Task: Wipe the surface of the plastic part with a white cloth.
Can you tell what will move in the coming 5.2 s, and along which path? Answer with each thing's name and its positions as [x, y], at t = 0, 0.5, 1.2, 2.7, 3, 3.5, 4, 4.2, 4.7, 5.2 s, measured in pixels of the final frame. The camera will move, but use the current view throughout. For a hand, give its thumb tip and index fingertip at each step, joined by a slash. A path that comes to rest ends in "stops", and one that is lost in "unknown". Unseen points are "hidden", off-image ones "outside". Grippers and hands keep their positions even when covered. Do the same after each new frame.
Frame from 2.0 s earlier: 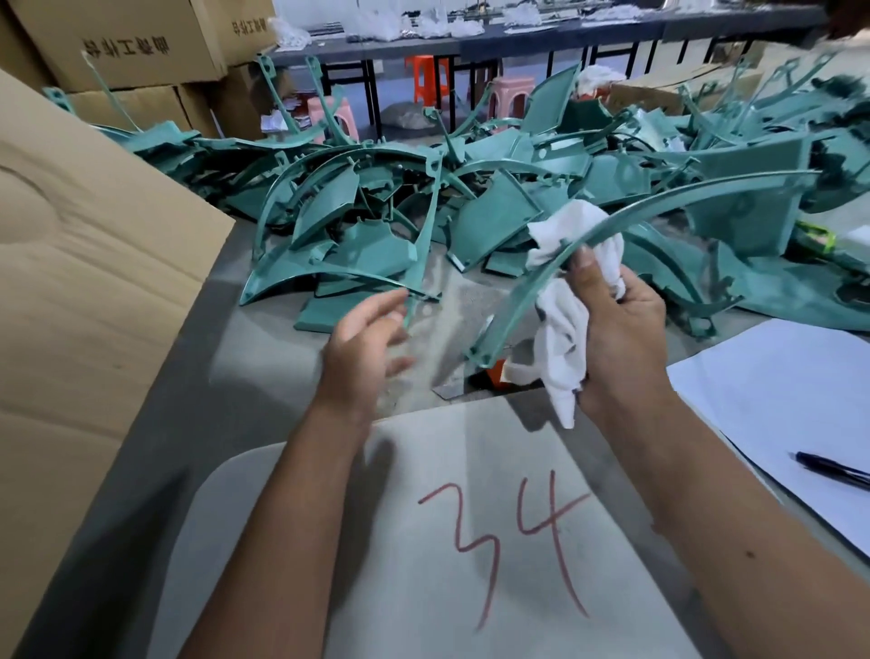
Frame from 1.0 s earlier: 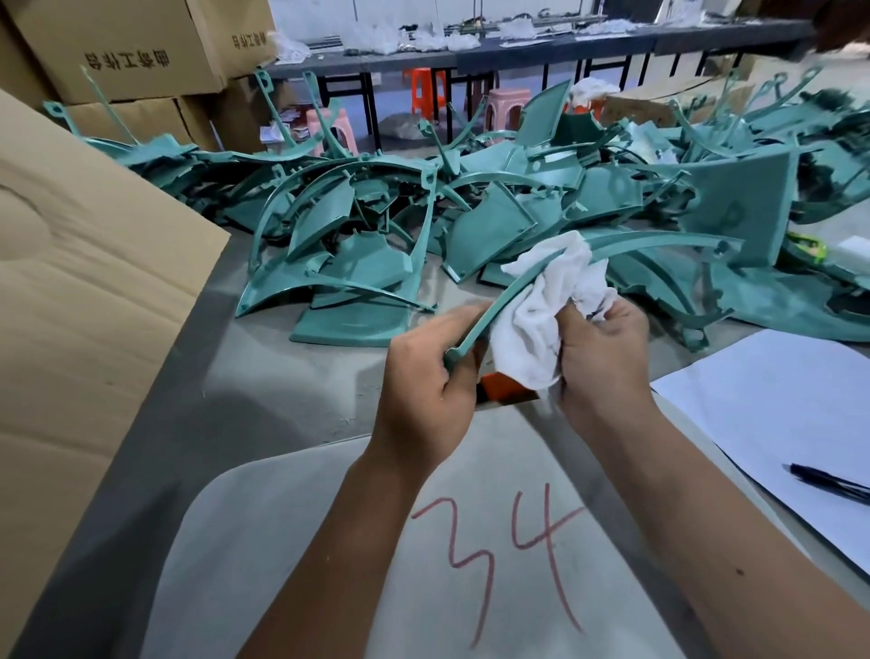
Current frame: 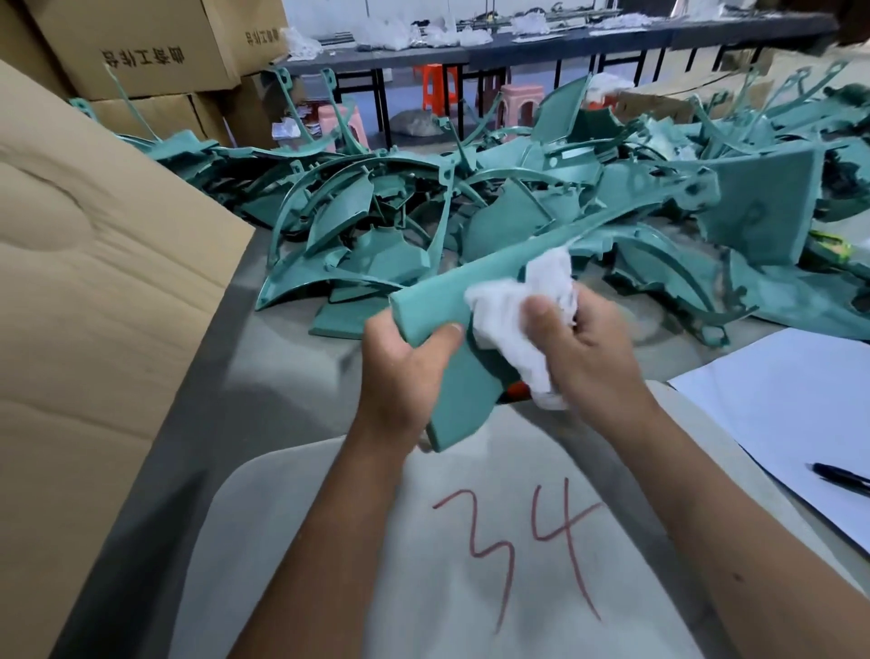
teal plastic part: [469, 340] [469, 338] [442, 333] [392, 299] [382, 302] [459, 335] [518, 339] [476, 245] [455, 284] [484, 331]
white cloth: [523, 315] [560, 326] [531, 356] [461, 365] [456, 369] [569, 336] [629, 305] [596, 281] [549, 301] [554, 283]
left hand: [456, 324]/[464, 309] [448, 322]/[452, 307] [410, 314]/[428, 298] [371, 301]/[362, 304] [354, 308]/[349, 318] [367, 333]/[340, 248] [441, 352]/[442, 321] [395, 283]/[380, 337] [373, 283]/[361, 337] [464, 324]/[431, 347]
right hand: [532, 293]/[539, 327] [552, 293]/[537, 299] [499, 311]/[520, 356] [455, 334]/[442, 351] [452, 341]/[454, 378] [557, 313]/[544, 315] [587, 321]/[574, 313] [616, 260]/[590, 273] [546, 293]/[568, 322] [548, 290]/[544, 294]

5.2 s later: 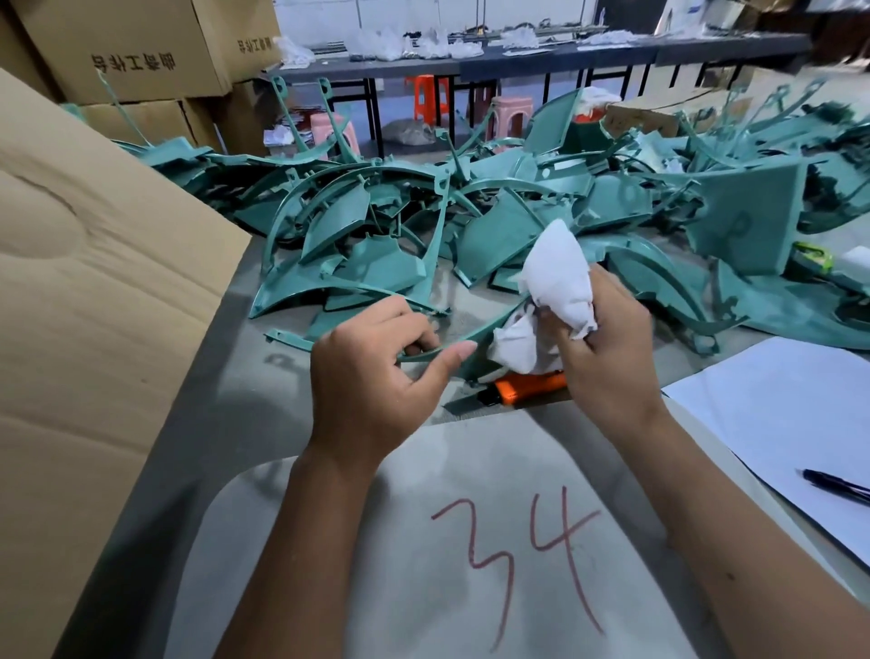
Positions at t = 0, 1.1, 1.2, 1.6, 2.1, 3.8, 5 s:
teal plastic part: [483, 340] [485, 299] [473, 260] [548, 249] [580, 213] [475, 279] [440, 295]
white cloth: [551, 292] [569, 293] [614, 283] [538, 322] [596, 305] [587, 330] [516, 331]
left hand: [463, 333]/[430, 356] [411, 309]/[390, 362] [387, 300]/[392, 353] [485, 355]/[484, 306] [458, 335]/[451, 385] [438, 321]/[440, 309] [410, 311]/[417, 306]
right hand: [545, 299]/[542, 303] [578, 297]/[589, 319] [614, 285]/[622, 317] [499, 327]/[528, 336] [565, 309]/[601, 328] [566, 316]/[567, 324] [525, 295]/[517, 338]

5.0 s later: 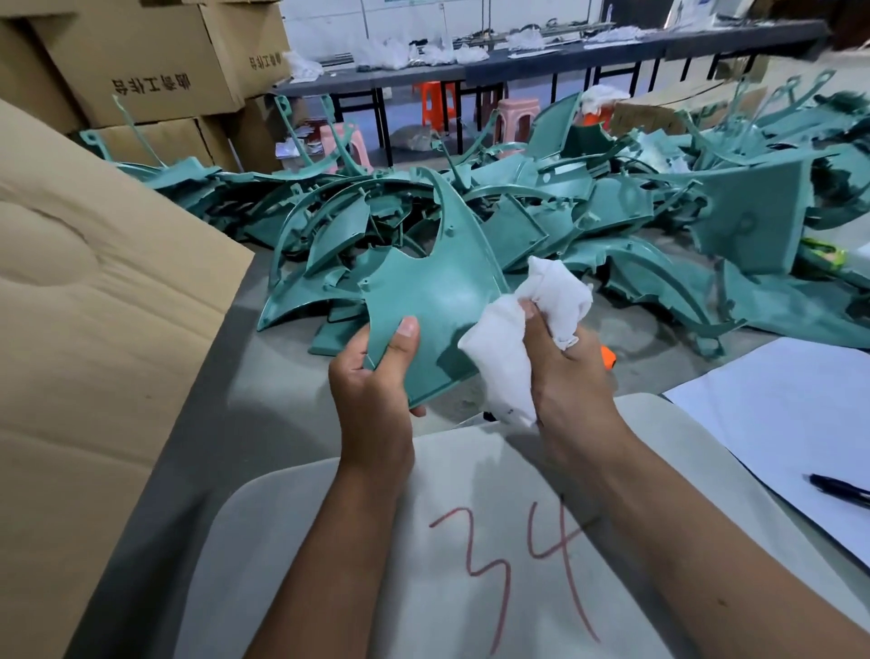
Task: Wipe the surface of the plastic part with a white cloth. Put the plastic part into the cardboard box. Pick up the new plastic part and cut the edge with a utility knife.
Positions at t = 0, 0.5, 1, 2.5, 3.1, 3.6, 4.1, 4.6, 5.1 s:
teal plastic part: [435, 306] [403, 279] [379, 289] [469, 318] [7, 350] hidden hidden hidden hidden
white cloth: [517, 337] [450, 389] [570, 317] [386, 367] stops
teal plastic part: [339, 231] [339, 231] [339, 231] [339, 231] [339, 231] [339, 231] [339, 231] [375, 213] [403, 240]
left hand: [405, 322]/[413, 317] [375, 314]/[386, 305] [339, 310]/[348, 313] [451, 232]/[428, 263] unknown
right hand: [519, 304]/[511, 346] [436, 371]/[457, 400] [569, 312]/[589, 314] [536, 294]/[513, 320] outside outside [444, 312]/[429, 305] [426, 225]/[421, 255] [459, 272]/[455, 268]

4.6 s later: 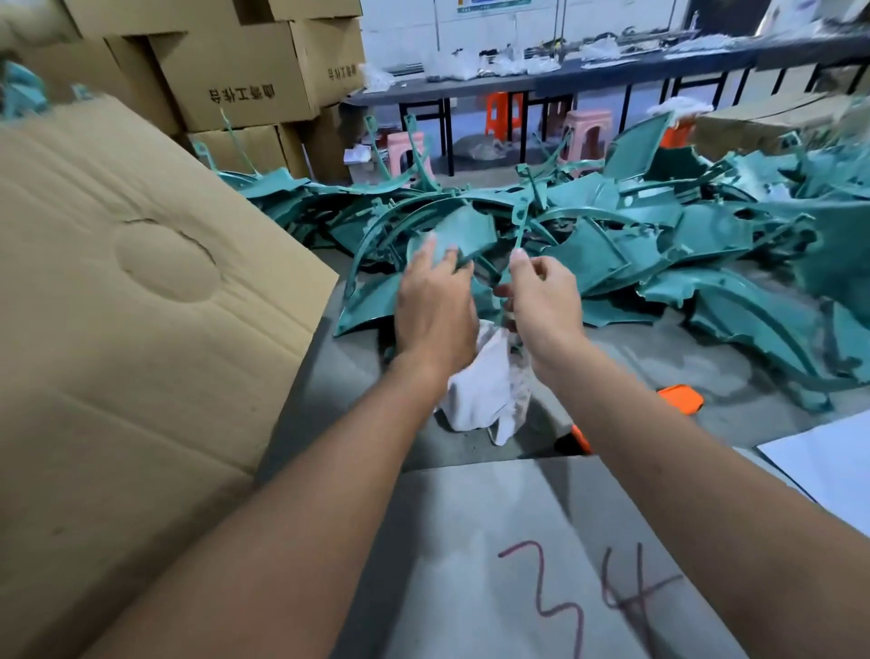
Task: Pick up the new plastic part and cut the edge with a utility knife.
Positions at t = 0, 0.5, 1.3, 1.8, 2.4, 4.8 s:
teal plastic part: [459, 234] [487, 263] [487, 287] [476, 353] [486, 371] [460, 401]
orange utility knife: [669, 404] [669, 404] [669, 404] [633, 327] [589, 350] [555, 361]
left hand: [464, 285]/[464, 258] [424, 268]/[434, 282] [411, 273]/[421, 269] [424, 342]/[423, 346] [460, 354]/[474, 340] [529, 384]/[513, 415]
right hand: [510, 249]/[501, 277] [537, 296]/[534, 292] [572, 363]/[583, 364] [632, 330]/[626, 355] [594, 343]/[593, 375] [553, 364]/[561, 381]

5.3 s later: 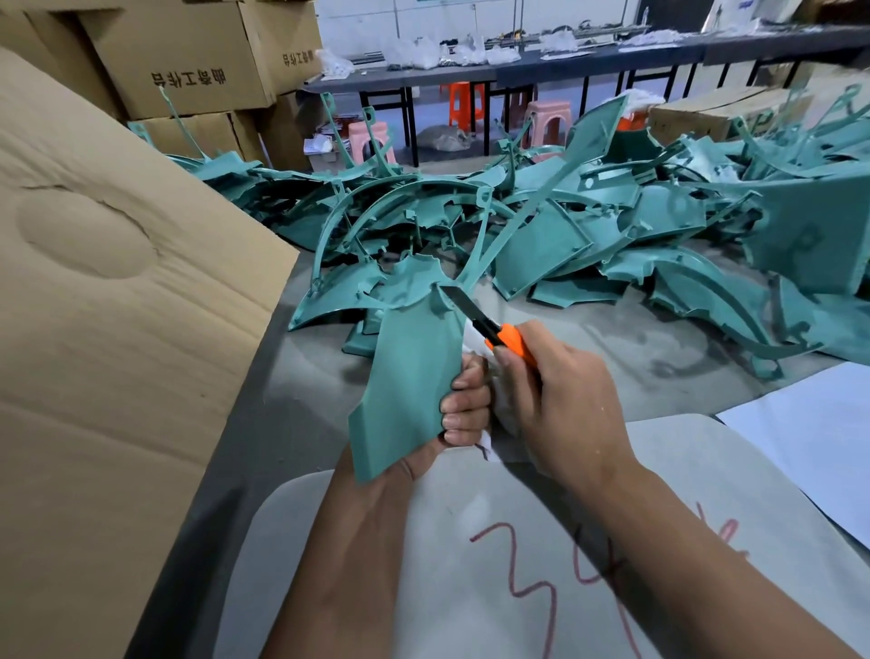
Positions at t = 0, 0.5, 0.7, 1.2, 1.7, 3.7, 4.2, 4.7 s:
teal plastic part: [434, 378] [441, 373] [449, 357] [443, 365] [440, 393] hidden hidden [421, 352]
orange utility knife: [507, 340] [498, 350] [525, 379] [522, 389] [523, 340] [631, 300] [533, 338] [642, 300]
right hand: [502, 347]/[521, 367] [502, 350]/[506, 383] [518, 342]/[507, 392] [509, 359]/[504, 411] [524, 341]/[541, 368] [637, 308]/[640, 321] [532, 345]/[533, 346] [653, 305]/[645, 326]

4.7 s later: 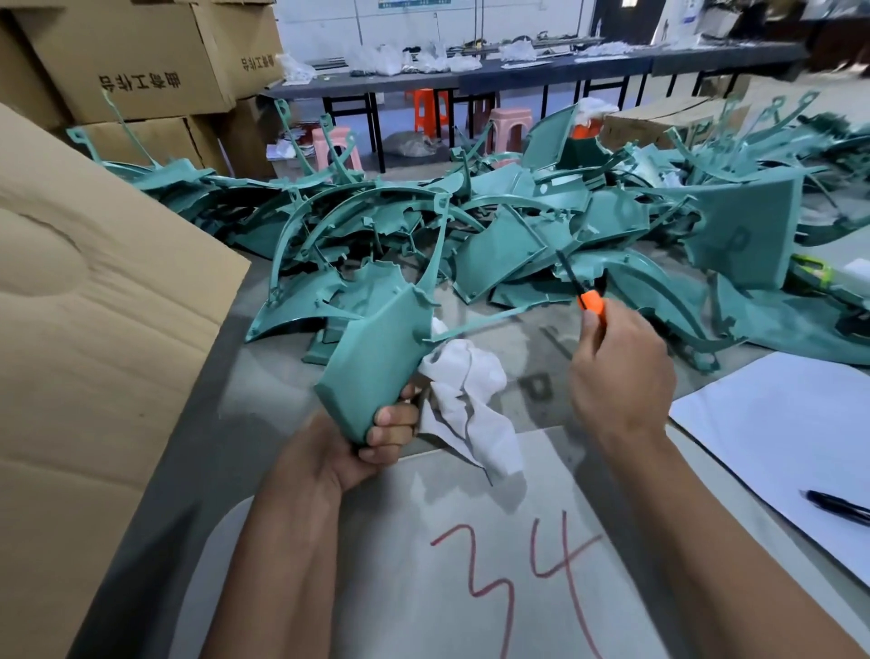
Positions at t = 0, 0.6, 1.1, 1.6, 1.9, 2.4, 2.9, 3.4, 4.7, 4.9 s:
teal plastic part: [378, 360] [407, 361] [410, 362] [410, 363] [412, 362] [450, 393] [432, 388] [442, 388] [450, 390] [460, 396]
orange utility knife: [590, 302] [550, 339] [543, 350] [569, 334] [565, 341] [532, 316] [498, 343] [512, 334] [506, 332] [513, 332]
left hand: [389, 383]/[404, 393] [415, 391]/[414, 397] [406, 391]/[412, 397] [406, 388]/[415, 396] [406, 389]/[414, 396] [396, 324]/[403, 359] [384, 310]/[417, 340] [403, 324]/[447, 343] [422, 326]/[453, 373] [432, 323]/[459, 370]
right hand: [600, 305]/[594, 326] [560, 335]/[570, 357] [556, 349]/[555, 357] [574, 333]/[571, 333] [574, 340]/[570, 336] [542, 310]/[529, 330] [503, 330]/[509, 377] [516, 324]/[521, 371] stops

